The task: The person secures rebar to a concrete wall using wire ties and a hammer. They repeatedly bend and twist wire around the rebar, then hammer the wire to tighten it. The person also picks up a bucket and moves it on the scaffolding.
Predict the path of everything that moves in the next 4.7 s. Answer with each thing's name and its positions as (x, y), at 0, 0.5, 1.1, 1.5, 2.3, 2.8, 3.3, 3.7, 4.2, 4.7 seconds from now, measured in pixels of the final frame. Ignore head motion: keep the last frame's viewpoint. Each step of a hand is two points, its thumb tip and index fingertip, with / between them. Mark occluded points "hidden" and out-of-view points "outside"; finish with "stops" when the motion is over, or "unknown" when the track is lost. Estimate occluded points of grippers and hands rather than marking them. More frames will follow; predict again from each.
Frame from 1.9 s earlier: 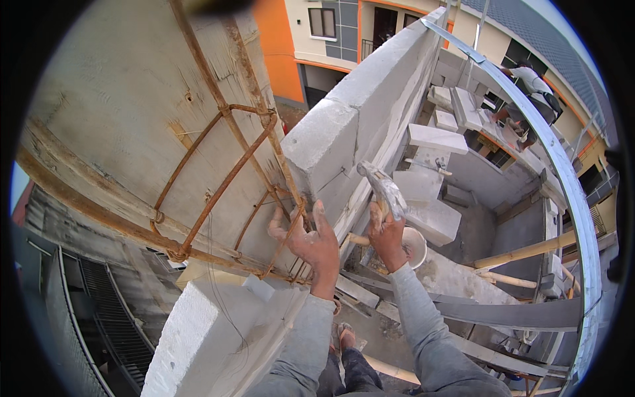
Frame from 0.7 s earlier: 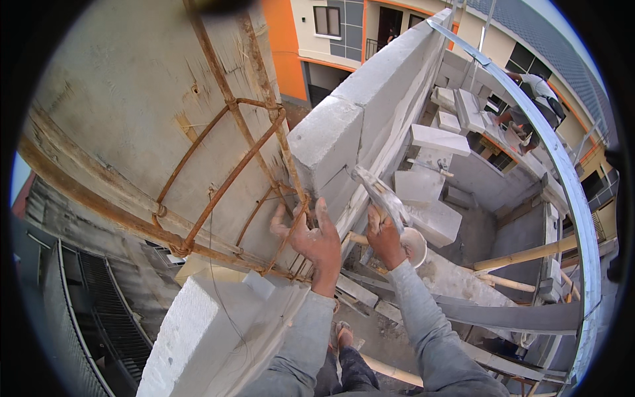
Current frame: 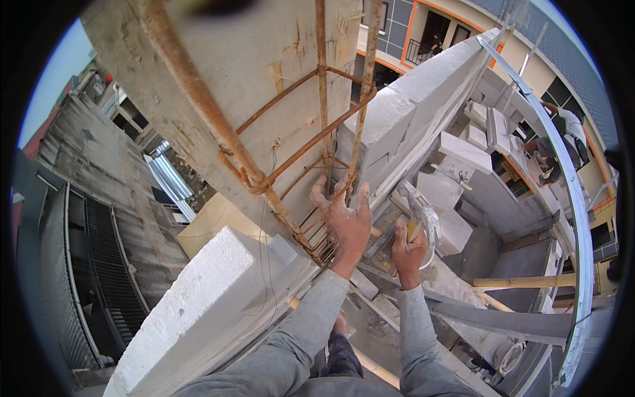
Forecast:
claw hammer with wooden handle: (417, 216) (381, 262) (297, 258) (296, 272) (303, 306) (335, 316) (347, 310) (341, 298) (316, 280) (302, 255)
thin tie wire: (268, 268) (235, 324) (258, 304) (263, 315) (294, 280) hidden hidden hidden hidden hidden
left hand: (364, 191)/(346, 182) (242, 294)/(271, 265) (277, 279)/(284, 275) (278, 294)/(287, 292) (291, 301)/(295, 288) (172, 186)/(182, 168) (234, 136)/(240, 122) (248, 155)/(248, 136) stops
right hand: (397, 223)/(403, 218) (354, 272)/(356, 264) (279, 271)/(284, 259) (280, 282)/(286, 274) (293, 310)/(295, 301) (315, 321)/(319, 312) (321, 315)/(330, 303) (310, 308)/(318, 291) (286, 297)/(293, 276) (280, 270)/(291, 250)

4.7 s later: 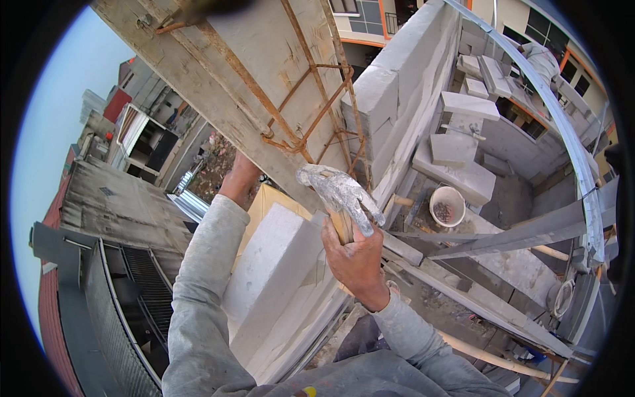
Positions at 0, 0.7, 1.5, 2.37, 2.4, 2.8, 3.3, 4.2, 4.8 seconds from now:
claw hammer with wooden handle: (338, 205) (370, 244) (368, 263) (357, 245) (355, 243) (353, 240) (358, 241) (384, 243) (411, 283)
thin tie wire: hidden hidden hidden hidden hidden hidden hidden (331, 230) (318, 234)
left hand: (277, 153)/(271, 134) (252, 162)/(255, 157) (258, 155)/(260, 152) (284, 225)/(287, 226) (285, 224)/(287, 223) (274, 216)/(278, 206) (260, 216)/(259, 201) (336, 241)/(344, 236) (320, 257)/(323, 252)
right hand: (324, 222)/(328, 204) (352, 247)/(352, 238) (353, 264)/(350, 262) (342, 246)/(339, 241) (340, 244)/(337, 239) (338, 242)/(333, 235) (341, 244)/(335, 235) (368, 250)/(368, 241) (401, 280)/(400, 280)

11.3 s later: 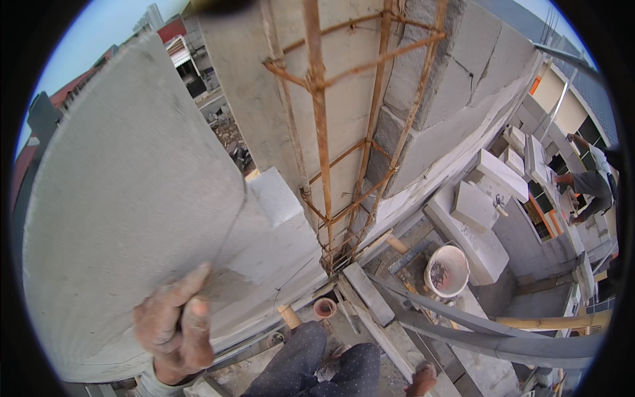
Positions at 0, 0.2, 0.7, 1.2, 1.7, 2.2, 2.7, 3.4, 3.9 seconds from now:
thin tie wire: (232, 226) (254, 233) (251, 257) (264, 259) (263, 291) (265, 285) (268, 285) (262, 256) (265, 259)
steel nail: hidden hidden hidden hidden (286, 390) (292, 391) outside hidden hidden
left hand: (201, 296)/(202, 271) (223, 306)/(236, 285) (228, 318)/(255, 299) (228, 324)/(250, 334) (240, 348)/(253, 341) (256, 353)/(265, 339) (232, 368)/(245, 349) (237, 342)/(259, 334) (224, 337)/(257, 332)
right hand: (428, 365)/(426, 361) (380, 370)/(382, 364) (256, 326)/(261, 314) (265, 305)/(256, 304) (284, 384)/(285, 378) (283, 391)/(284, 389) (287, 390)/(290, 384) (271, 358)/(286, 361) (265, 357)/(283, 361)

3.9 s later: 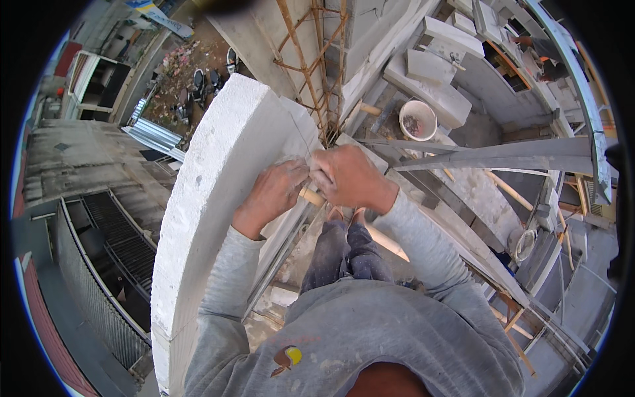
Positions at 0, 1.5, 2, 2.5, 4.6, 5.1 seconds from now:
claw hammer with wooden handle: (449, 175) (449, 175) (449, 175) (449, 175) (446, 171) (438, 226)
thin tie wire: (301, 136) hidden (290, 140) (292, 145) hidden (279, 134)
steel nail: hidden hidden hidden (327, 183) hidden (283, 164)
left hand: (294, 186)/(310, 172) (295, 167)/(301, 174) (289, 161)/(289, 154) (288, 165)/(297, 179) unknown
right hand: (319, 176)/(327, 175) (325, 190)/(322, 185) (316, 184)/(321, 182) (322, 188)/(316, 182) (439, 158)/(440, 158) (436, 224)/(434, 230)

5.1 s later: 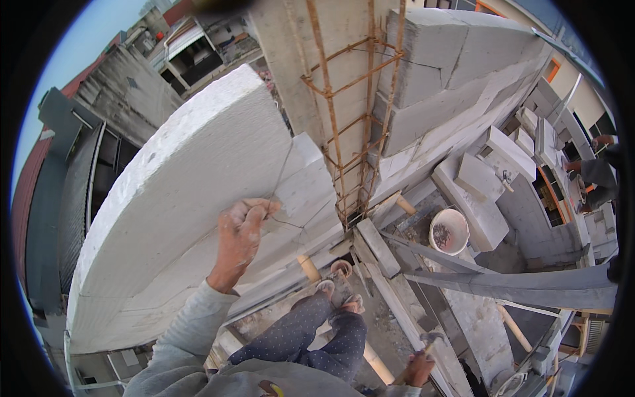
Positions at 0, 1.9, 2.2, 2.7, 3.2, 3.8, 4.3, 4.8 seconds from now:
claw hammer with wooden handle: (425, 352) (263, 259) (249, 256) (277, 253) (268, 250) (262, 247) (261, 256) (259, 254)
thin tie wire: (283, 171) (280, 176) (278, 176) (277, 179) stops
steel nail: (272, 206) (255, 211) (252, 211) (253, 210) (243, 206) stops
left hand: (261, 205)/(270, 206) (250, 200)/(252, 207) (248, 199)/(249, 208) (245, 201)/(252, 208) (240, 218)/(243, 225) (242, 222)/(249, 217) (242, 236)/(249, 205) (246, 235)/(249, 208)
right hand: (424, 349)/(418, 354) (277, 263)/(285, 256) (270, 258)/(282, 251) (293, 253)/(291, 246) (281, 256)/(282, 252) (278, 252)/(282, 252) (280, 261)/(280, 253) (280, 258)/(281, 252)

